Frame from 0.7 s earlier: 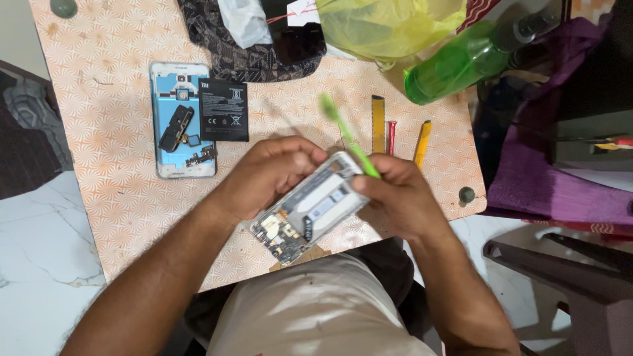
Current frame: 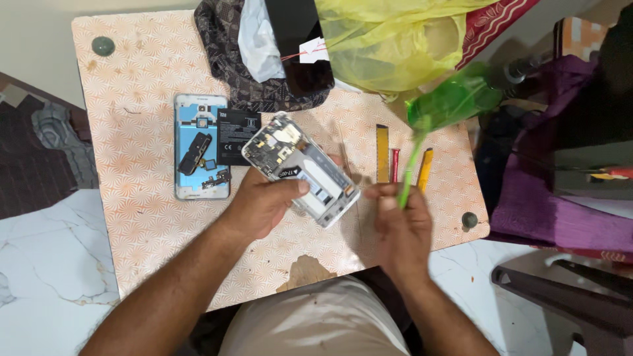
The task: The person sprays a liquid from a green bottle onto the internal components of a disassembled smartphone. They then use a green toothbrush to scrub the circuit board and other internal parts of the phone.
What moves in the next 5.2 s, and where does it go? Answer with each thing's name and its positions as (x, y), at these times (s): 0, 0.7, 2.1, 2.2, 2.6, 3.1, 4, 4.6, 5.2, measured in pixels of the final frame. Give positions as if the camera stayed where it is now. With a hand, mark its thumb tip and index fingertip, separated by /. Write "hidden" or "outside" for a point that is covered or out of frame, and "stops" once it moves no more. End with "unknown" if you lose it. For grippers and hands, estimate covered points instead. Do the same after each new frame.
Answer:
opened smartphone body with exposed circuits: (301, 169) (318, 198) (311, 222) (312, 223) (302, 224) (299, 215) (309, 216) stops
green toothbrush: (411, 168) (381, 178) (348, 195) (355, 189) (349, 188) (405, 166) (369, 171) (349, 180) (340, 173)
small black circuit board: (216, 179) (216, 179) (216, 179) (216, 179) (216, 179) (216, 179) (216, 179) (220, 180) (289, 205)
left hand: (306, 187)/(317, 155) (318, 192)/(330, 178) (310, 213)/(314, 187) (312, 213)/(315, 186) (310, 212)/(316, 197) (299, 207)/(311, 180) (280, 191)/(273, 192) (216, 190)/(209, 187) (284, 213)/(288, 215)
right hand: (385, 201)/(384, 192) (381, 207)/(377, 188) (380, 206)/(371, 185) (375, 205)/(367, 184) (378, 202)/(370, 185) (412, 193)/(415, 188) (382, 199)/(385, 189) (365, 209)/(365, 197) (325, 219)/(320, 198)

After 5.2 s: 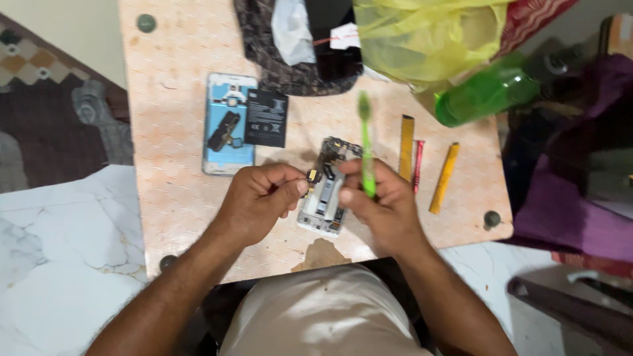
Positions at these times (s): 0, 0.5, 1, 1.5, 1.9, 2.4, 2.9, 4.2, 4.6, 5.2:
green toothbrush: (367, 151) (368, 185) (367, 194) (352, 184) (347, 178) (349, 187) (351, 181) (393, 163) (404, 137) (388, 162)
small black circuit board: (313, 177) (329, 179) (317, 163) (318, 163) (318, 163) (315, 163) (317, 162) (334, 180) (344, 181) (342, 187)
left hand: (307, 185)/(310, 188) (314, 172)/(322, 178) (303, 163)/(304, 162) (307, 167)/(305, 165) (307, 166)/(305, 165) (310, 166)/(308, 167) (313, 167)/(312, 166) (327, 180)/(328, 177) (324, 197)/(330, 165) (330, 199)/(330, 182)
right hand: (346, 196)/(343, 175) (345, 188)/(348, 180) (374, 216)/(376, 188) (362, 210)/(362, 182) (355, 205)/(356, 176) (359, 208)/(359, 181) (365, 204)/(367, 179) (361, 191)/(366, 168) (361, 182)/(367, 164) (366, 199)/(364, 175)

